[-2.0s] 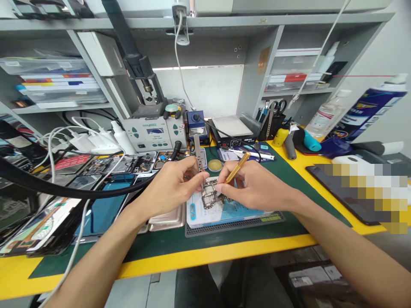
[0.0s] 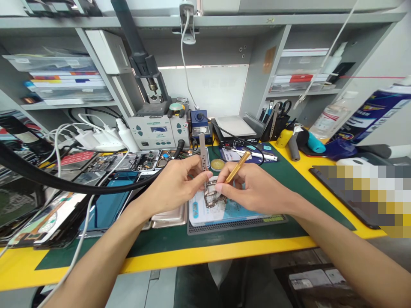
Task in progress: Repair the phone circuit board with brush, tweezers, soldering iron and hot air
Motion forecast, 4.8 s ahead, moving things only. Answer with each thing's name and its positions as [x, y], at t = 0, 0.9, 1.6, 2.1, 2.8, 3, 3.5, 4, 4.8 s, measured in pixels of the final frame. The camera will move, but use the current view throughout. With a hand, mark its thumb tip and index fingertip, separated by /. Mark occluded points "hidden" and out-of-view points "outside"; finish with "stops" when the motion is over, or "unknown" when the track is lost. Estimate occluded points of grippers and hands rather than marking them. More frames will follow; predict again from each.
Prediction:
gold-handled precision knife: [234, 171] [238, 172] [233, 171] [229, 173] [230, 175] [231, 175] [236, 169] [236, 169] [247, 155]
right hand: [218, 188]/[221, 190] [221, 186]/[221, 187] [218, 186]/[218, 187] [213, 188]/[213, 189] [214, 192]/[214, 196] [214, 191]/[214, 194] [221, 187]/[217, 183] [219, 185]/[216, 186] [227, 176]/[227, 177]

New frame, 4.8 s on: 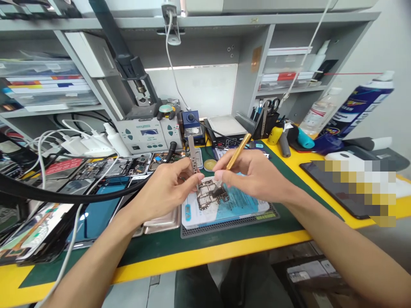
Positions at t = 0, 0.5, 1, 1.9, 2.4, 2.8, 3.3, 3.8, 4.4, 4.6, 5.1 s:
gold-handled precision knife: [236, 155] [234, 159] [230, 165] [230, 164] [236, 160] [232, 170] [229, 175] stops
steel tweezers: [193, 156] [192, 157] [203, 168] [205, 167] [201, 165] stops
left hand: [205, 176]/[192, 185] [208, 178]/[197, 184] [218, 187]/[213, 193] [218, 186]/[207, 195] [215, 184]/[206, 197] stops
right hand: [217, 177]/[217, 178] [224, 180]/[226, 181] [220, 185]/[221, 188] [219, 185]/[221, 187] [215, 187]/[222, 185] [214, 196]/[216, 194] [214, 196]/[215, 198] [212, 195]/[213, 196] stops

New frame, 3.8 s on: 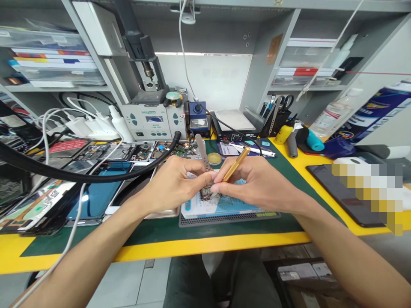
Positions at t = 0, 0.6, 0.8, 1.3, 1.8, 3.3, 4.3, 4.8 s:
gold-handled precision knife: [233, 168] [234, 168] [234, 168] [234, 168] [237, 164] stops
right hand: [214, 187]/[216, 188] [216, 185]/[218, 187] [216, 185]/[216, 186] [216, 184]/[216, 186] [221, 180]/[225, 184] [220, 181]/[234, 189] [226, 182]/[227, 183] [224, 183]/[227, 184]

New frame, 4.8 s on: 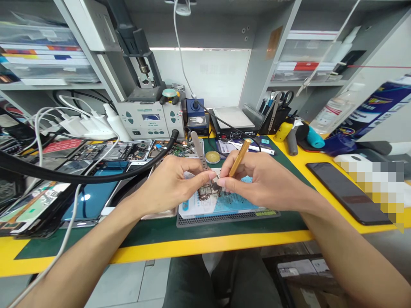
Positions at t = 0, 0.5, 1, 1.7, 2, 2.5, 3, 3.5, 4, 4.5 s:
gold-handled precision knife: [237, 162] [237, 160] [233, 158] [235, 159] [234, 163] [233, 163] [233, 161] [233, 161] [240, 155] [239, 152]
right hand: [222, 182]/[225, 183] [220, 180]/[224, 181] [215, 178]/[221, 179] [215, 179]/[227, 180] [214, 180]/[224, 182] [214, 180]/[225, 183] [214, 179]/[225, 181] [214, 180]/[224, 182] [218, 173]/[230, 177] [221, 170]/[239, 175]

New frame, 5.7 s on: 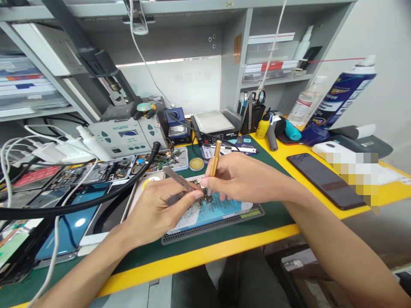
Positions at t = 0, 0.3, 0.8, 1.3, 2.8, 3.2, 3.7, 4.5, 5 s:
left hand: [197, 194]/[199, 199] [200, 194]/[201, 198] [199, 195]/[199, 201] [199, 194]/[201, 200] [199, 194]/[195, 204] stops
right hand: [205, 181]/[211, 192] [203, 183]/[208, 192] [203, 184]/[210, 192] [203, 182]/[213, 190] [201, 180]/[219, 186] [199, 181]/[216, 186] [197, 180]/[218, 186] [197, 181]/[216, 186] [197, 181]/[212, 185]

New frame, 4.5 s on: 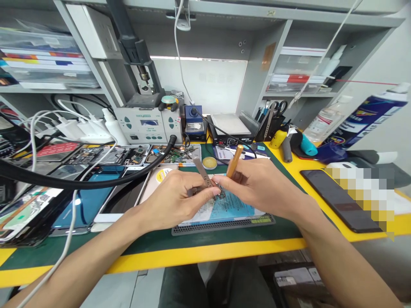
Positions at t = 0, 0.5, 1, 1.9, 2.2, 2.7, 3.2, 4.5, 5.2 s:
right hand: [217, 178]/[235, 187] [218, 178]/[230, 186] [218, 178]/[231, 186] [217, 173]/[242, 186] [217, 176]/[236, 191] [222, 184]/[233, 195] [224, 184]/[235, 195] [220, 182]/[227, 193] [222, 180]/[228, 194]

